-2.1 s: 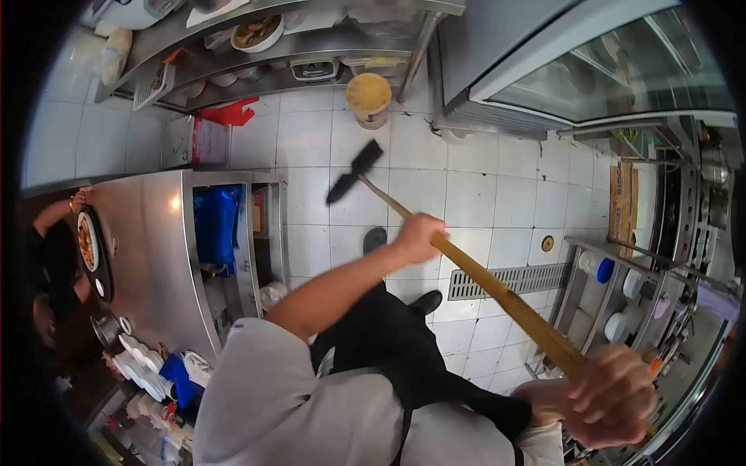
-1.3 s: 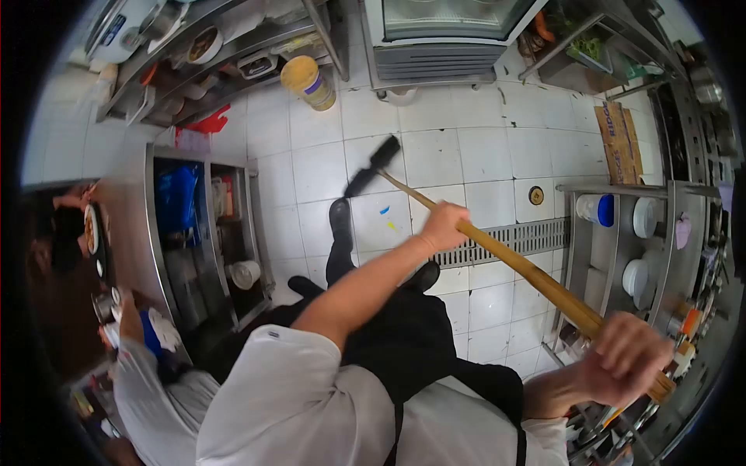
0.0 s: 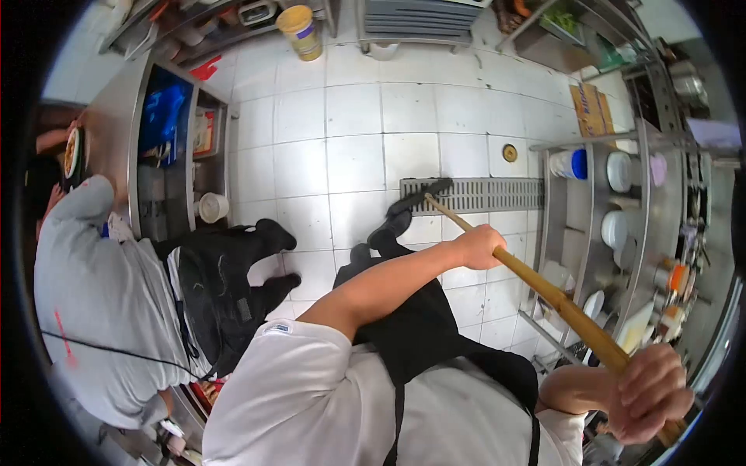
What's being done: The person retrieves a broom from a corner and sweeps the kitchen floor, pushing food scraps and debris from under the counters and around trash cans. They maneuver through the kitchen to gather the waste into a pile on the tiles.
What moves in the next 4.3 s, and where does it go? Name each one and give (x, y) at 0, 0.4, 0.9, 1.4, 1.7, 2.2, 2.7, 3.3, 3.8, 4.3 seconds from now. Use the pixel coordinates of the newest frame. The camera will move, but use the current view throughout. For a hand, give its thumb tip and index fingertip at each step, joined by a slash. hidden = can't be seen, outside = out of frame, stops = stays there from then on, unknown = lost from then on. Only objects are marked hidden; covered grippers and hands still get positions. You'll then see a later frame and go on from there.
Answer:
broom with bamboo handle and black bristles: (513, 263) (513, 212) (601, 219) (657, 213) (641, 101) (622, 74) (621, 73) (643, 79) (639, 75) (639, 93)
left hand: (496, 259)/(493, 257) (472, 188)/(469, 186) (558, 216)/(554, 213) (623, 228)/(618, 225) (621, 117)/(618, 114) (592, 91)/(591, 89) (597, 86)/(598, 85) (623, 92)/(623, 92) (616, 93)/(616, 90) (622, 108)/(623, 104)
right hand: (655, 422)/(647, 413) (604, 305)/(593, 315) (684, 265)/(678, 273) unknown

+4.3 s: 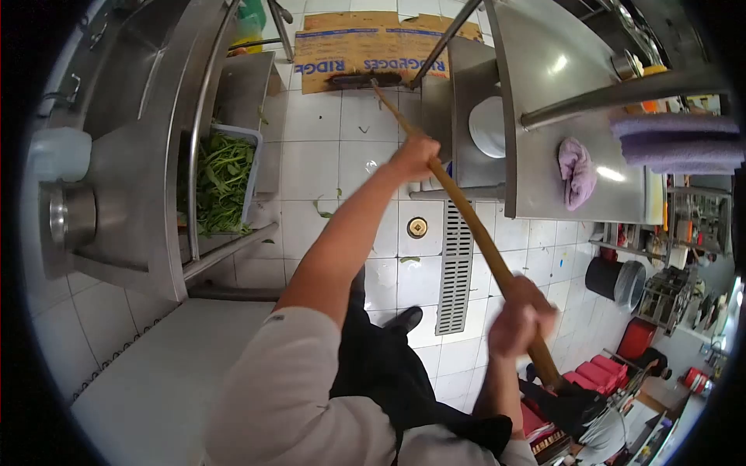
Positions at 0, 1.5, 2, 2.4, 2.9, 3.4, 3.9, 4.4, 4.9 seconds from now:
broom with bamboo handle and black bristles: (446, 183) (490, 438) outside (257, 393) (302, 426) (380, 435) (363, 377) (474, 440) (494, 408)
left hand: (440, 174)/(432, 170) (487, 384)/(477, 392) (329, 395)/(319, 406) (258, 321)/(253, 327) (305, 349)/(300, 353) (391, 356)/(385, 354) (358, 309)/(354, 310) (481, 386)/(471, 384) (486, 364)/(475, 367)
right hand: (530, 327)/(530, 315) outside outside outside outside outside outside outside outside

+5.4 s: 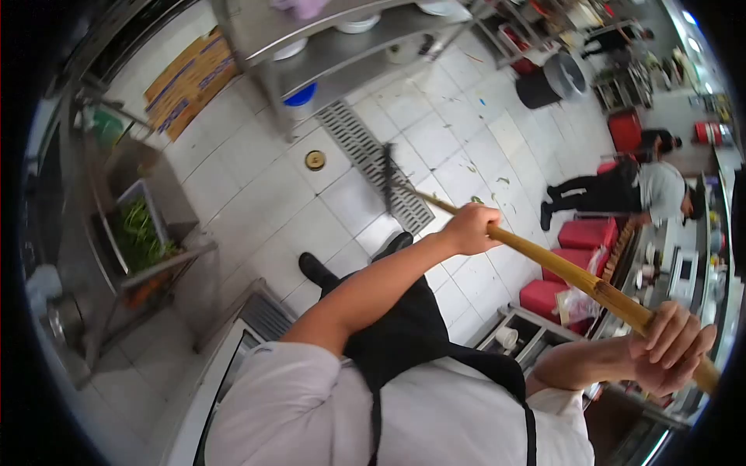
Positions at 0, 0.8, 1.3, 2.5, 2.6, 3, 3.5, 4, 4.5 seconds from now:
broom with bamboo handle and black bristles: (513, 241) (594, 163) (559, 109) (540, 60) (554, 58) (604, 73) (564, 42) (599, 49) (583, 47)
left hand: (501, 237)/(485, 230) (560, 166)/(555, 166) (516, 117)/(511, 116) (502, 79)/(501, 79) (519, 76)/(518, 75) (587, 93)/(584, 91) (539, 46)/(537, 44) (582, 72)/(580, 70) (559, 57)/(559, 56)
right hand: (692, 347)/(685, 347) (654, 166)/(650, 173) (629, 124)/(627, 128) (597, 55)/(597, 60) (608, 53)/(607, 57) (642, 65)/(642, 70) (608, 62)/(605, 63) (632, 35)/(631, 38) (630, 63)/(629, 64)

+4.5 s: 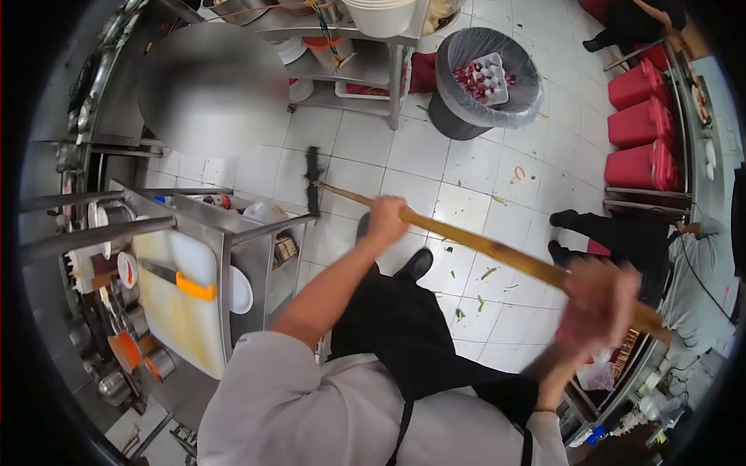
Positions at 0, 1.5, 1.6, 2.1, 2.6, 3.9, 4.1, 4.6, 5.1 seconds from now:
broom with bamboo handle and black bristles: (429, 225) (563, 253) (578, 271) (595, 236) (630, 252) (485, 449) (496, 425) (519, 412) (459, 442)
left hand: (414, 216)/(412, 217) (550, 214)/(536, 220) (565, 230)/(550, 233) (561, 228)/(549, 232) (592, 257)/(576, 243) (467, 420)/(469, 415) (481, 391)/(482, 387) (503, 378)/(504, 375) (426, 419)/(428, 418)
right hand: (630, 296)/(616, 304) (628, 414)/(634, 394) (638, 440)/(644, 421) (715, 301)/(703, 298) unknown

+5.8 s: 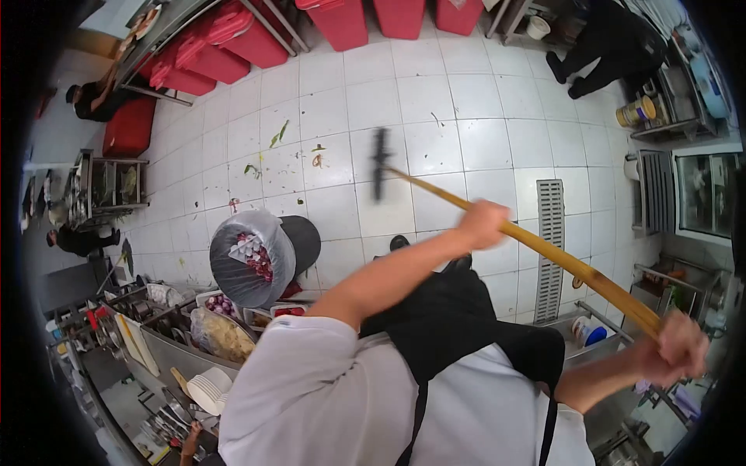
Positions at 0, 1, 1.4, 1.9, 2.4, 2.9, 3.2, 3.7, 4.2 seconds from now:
broom with bamboo handle and black bristles: (520, 234) (564, 63) (641, 48) outside outside outside outside outside (340, 23)
left hand: (502, 229)/(499, 227) (514, 83)/(510, 84) (633, 74)/(627, 72) (544, 18)/(539, 17) (467, 3)/(462, 2) outside (454, 6)/(451, 7) outside (346, 59)/(344, 60)
right hand: (689, 362)/(676, 357) (658, 70)/(652, 70) unknown

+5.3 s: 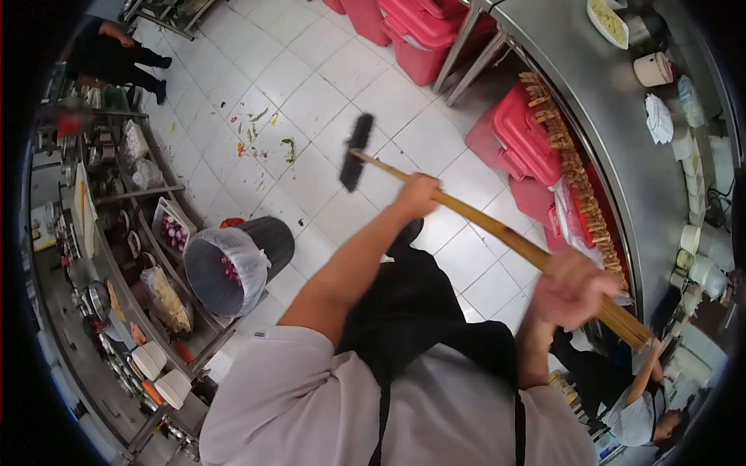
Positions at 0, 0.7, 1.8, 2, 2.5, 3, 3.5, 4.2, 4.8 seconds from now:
broom with bamboo handle and black bristles: (458, 206) (502, 99) outside outside outside outside outside (149, 41) (119, 106)
left hand: (436, 198)/(435, 196) (495, 140)/(497, 136) outside outside (249, 6)/(247, 7) outside outside (185, 63)/(191, 65) (155, 107)/(156, 109)

